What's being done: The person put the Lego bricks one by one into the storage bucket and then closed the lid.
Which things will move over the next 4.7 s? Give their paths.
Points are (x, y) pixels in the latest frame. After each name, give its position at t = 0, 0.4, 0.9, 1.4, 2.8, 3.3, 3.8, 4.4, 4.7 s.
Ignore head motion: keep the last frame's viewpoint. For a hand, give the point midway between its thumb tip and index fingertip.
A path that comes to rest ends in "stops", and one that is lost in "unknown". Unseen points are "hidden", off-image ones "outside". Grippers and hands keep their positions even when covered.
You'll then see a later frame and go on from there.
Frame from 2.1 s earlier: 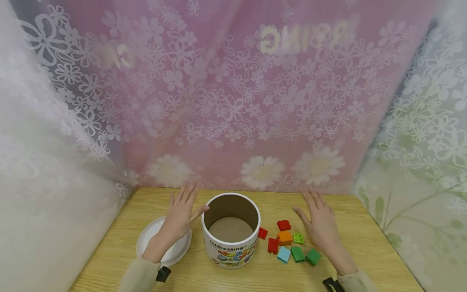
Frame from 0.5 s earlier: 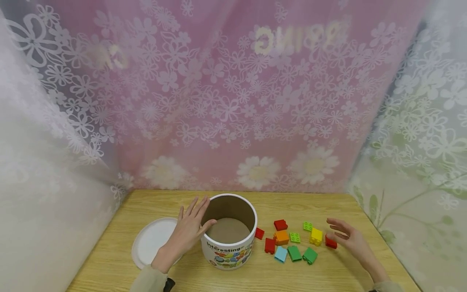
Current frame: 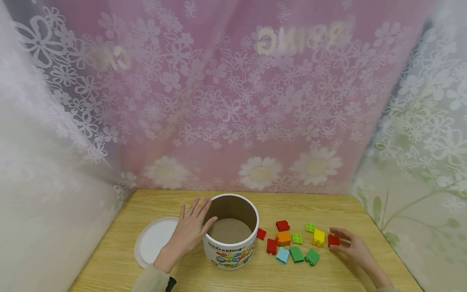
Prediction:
red Lego brick: (333, 241) (334, 240) (332, 233) (321, 223) (267, 200) (246, 202) (234, 207) (232, 205) (214, 233)
right hand: (333, 237) (334, 239) (331, 231) (320, 222) (268, 199) (246, 201) (234, 206) stops

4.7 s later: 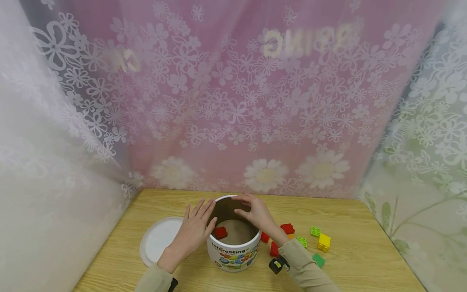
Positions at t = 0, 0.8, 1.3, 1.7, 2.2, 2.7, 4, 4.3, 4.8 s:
yellow Lego brick: (324, 243) (324, 243) (324, 243) (324, 243) (324, 243) (324, 243) (321, 229) (317, 224) (307, 219)
right hand: (239, 205) (252, 198) (272, 200) (292, 203) (315, 216) (322, 230) (321, 228) (316, 222) (307, 217)

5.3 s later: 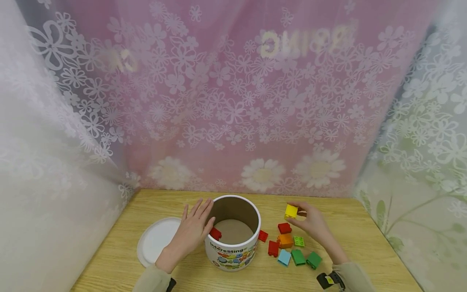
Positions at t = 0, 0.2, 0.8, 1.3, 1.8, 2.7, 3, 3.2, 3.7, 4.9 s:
yellow Lego brick: (291, 212) (286, 209) (267, 202) (250, 198) (236, 205) (233, 210) (227, 233) stops
right hand: (292, 211) (286, 208) (268, 201) (251, 197) (238, 205) (236, 206) (236, 203) (236, 203) (242, 199) (299, 200)

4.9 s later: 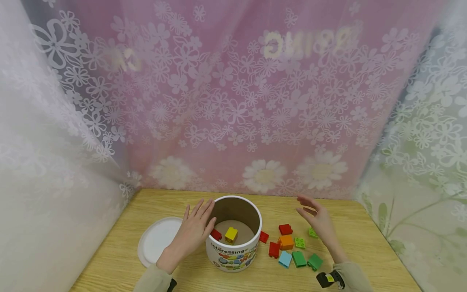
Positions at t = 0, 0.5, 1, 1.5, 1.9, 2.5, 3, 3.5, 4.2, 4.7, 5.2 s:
flat lime green Lego brick: (312, 233) (312, 233) (312, 233) (313, 232) (314, 227) (310, 221) (304, 216) (291, 211) (268, 204) (252, 204) (239, 206)
right hand: (301, 202) (312, 212) (313, 225) (313, 232) (314, 227) (310, 219) (304, 214) (291, 209) (269, 204) (253, 203) (239, 206)

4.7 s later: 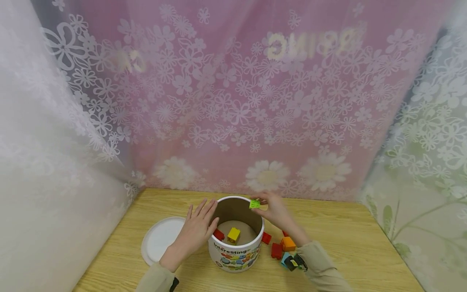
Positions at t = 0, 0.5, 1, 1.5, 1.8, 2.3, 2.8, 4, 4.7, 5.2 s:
flat lime green Lego brick: (255, 204) (241, 206) (235, 209) (226, 229) stops
right hand: (255, 204) (242, 206) (236, 208) (237, 206) (238, 204) (246, 201) (264, 201) (314, 232) (318, 259) (319, 262)

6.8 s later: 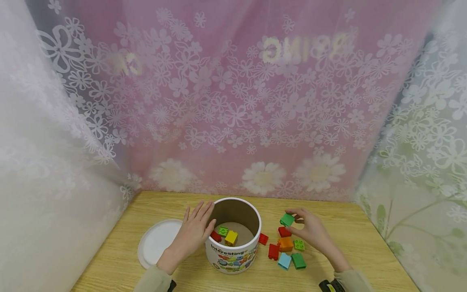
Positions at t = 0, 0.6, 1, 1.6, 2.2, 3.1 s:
green Lego brick: (287, 219) (271, 209) (260, 206) (244, 207) (237, 211) (233, 225)
right hand: (290, 219) (275, 208) (264, 206) (247, 207) (240, 211) (245, 204)

